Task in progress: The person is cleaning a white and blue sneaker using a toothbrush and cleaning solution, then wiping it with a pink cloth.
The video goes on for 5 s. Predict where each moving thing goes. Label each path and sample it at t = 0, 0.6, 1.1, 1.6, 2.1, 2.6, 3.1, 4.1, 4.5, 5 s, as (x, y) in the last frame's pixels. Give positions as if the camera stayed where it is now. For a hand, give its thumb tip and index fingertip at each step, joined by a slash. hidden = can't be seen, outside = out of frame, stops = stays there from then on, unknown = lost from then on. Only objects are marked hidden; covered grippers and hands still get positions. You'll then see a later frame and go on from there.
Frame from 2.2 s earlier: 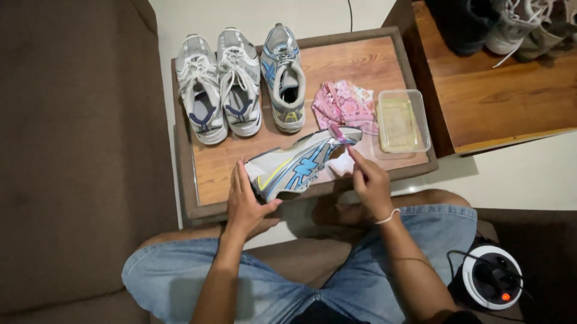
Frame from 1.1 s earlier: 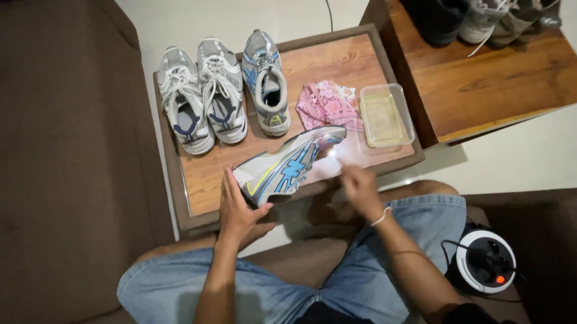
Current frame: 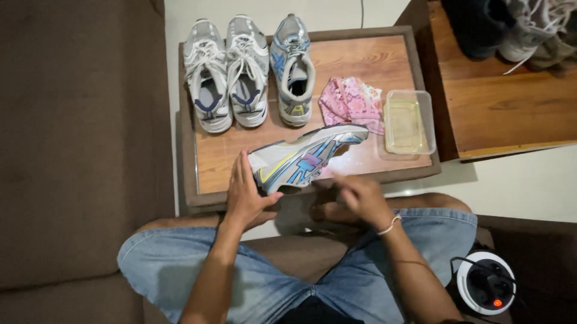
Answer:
pink toothbrush: (328, 171) (372, 145) (355, 158) (356, 156) (313, 180) (349, 153) (321, 180) (311, 176) (324, 174) (385, 144)
right hand: (344, 186)/(337, 176) (373, 171)/(368, 156) (367, 176)/(362, 160) (358, 179)/(352, 162) (335, 196)/(325, 185) (354, 181)/(349, 174) (344, 193)/(333, 181) (331, 191)/(318, 181) (342, 187)/(329, 171) (386, 165)/(386, 151)

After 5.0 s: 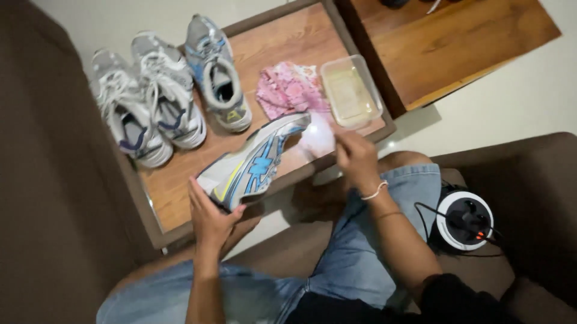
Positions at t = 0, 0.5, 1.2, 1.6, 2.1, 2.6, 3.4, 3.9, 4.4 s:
pink toothbrush: (328, 122) (356, 102) (300, 144) (306, 128) (290, 157) (301, 154) (294, 156) (311, 138) (324, 127)
right hand: (336, 142)/(331, 129) (358, 130)/(355, 107) (309, 162)/(302, 154) (315, 160)/(313, 160) (313, 166)/(307, 160) (315, 169)/(307, 162) (309, 170)/(302, 164) (322, 155)/(313, 142) (332, 149)/(324, 134)

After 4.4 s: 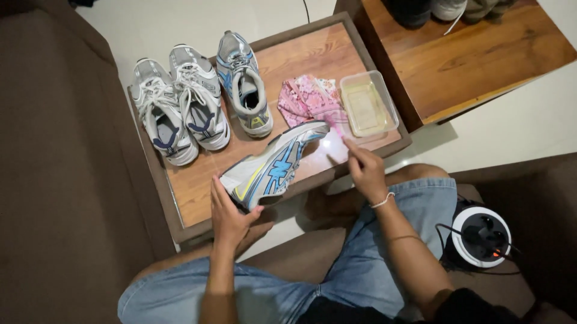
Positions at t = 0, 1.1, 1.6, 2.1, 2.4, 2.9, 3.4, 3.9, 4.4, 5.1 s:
pink toothbrush: (343, 137) (287, 170) (294, 166) (372, 102) (375, 112) (330, 135) (278, 184) (302, 149) (295, 174) (310, 161)
right hand: (350, 158)/(343, 144) (310, 189)/(295, 169) (305, 188)/(292, 172) (379, 125)/(373, 103) (378, 135)/(373, 114) (346, 156)/(335, 142) (304, 197)/(289, 186) (316, 180)/(308, 169) (316, 187)/(305, 176) (324, 176)/(315, 168)

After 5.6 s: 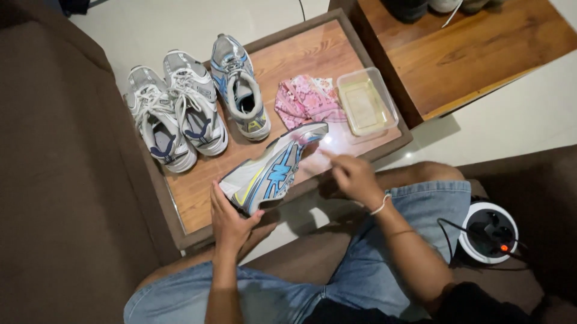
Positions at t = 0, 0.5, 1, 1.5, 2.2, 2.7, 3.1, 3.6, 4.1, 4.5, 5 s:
pink toothbrush: (318, 150) (321, 156) (313, 161) (297, 164) (261, 186) (253, 194) (262, 176) (275, 170) (282, 183) (366, 123) (368, 117)
right hand: (333, 171)/(323, 161) (341, 169)/(326, 155) (337, 173)/(323, 161) (316, 189)/(299, 173) (288, 199)/(267, 186) (281, 202)/(260, 190) (284, 196)/(264, 183) (292, 196)/(278, 186) (316, 192)/(296, 182) (374, 146)/(365, 125) (373, 144)/(366, 124)

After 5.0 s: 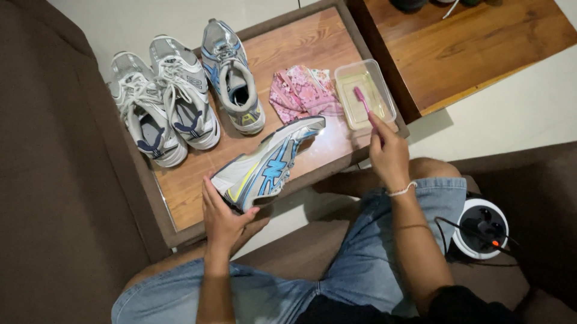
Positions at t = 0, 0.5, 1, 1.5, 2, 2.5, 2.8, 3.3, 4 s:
pink toothbrush: (368, 109) (314, 140) (321, 145) (309, 159) (322, 134) (294, 175) (302, 163) (324, 147) (283, 188)
right hand: (373, 137)/(366, 116) (327, 168)/(316, 154) (330, 167)/(322, 155) (326, 173)/(317, 163) (330, 166)/(322, 156) (319, 184)/(310, 178) (328, 174)/(320, 167) (335, 167)/(325, 152) (310, 192)/(294, 183)

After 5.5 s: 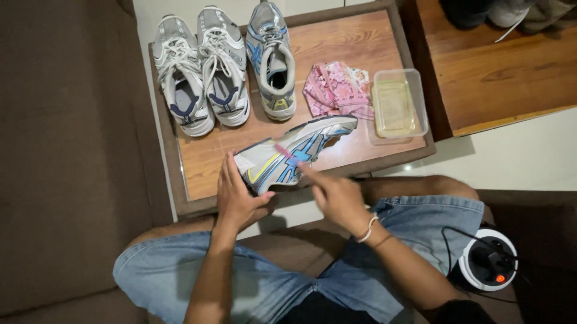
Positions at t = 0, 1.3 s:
pink toothbrush: (297, 162) (411, 116)
right hand: (315, 185)/(307, 168) (405, 144)/(408, 122)

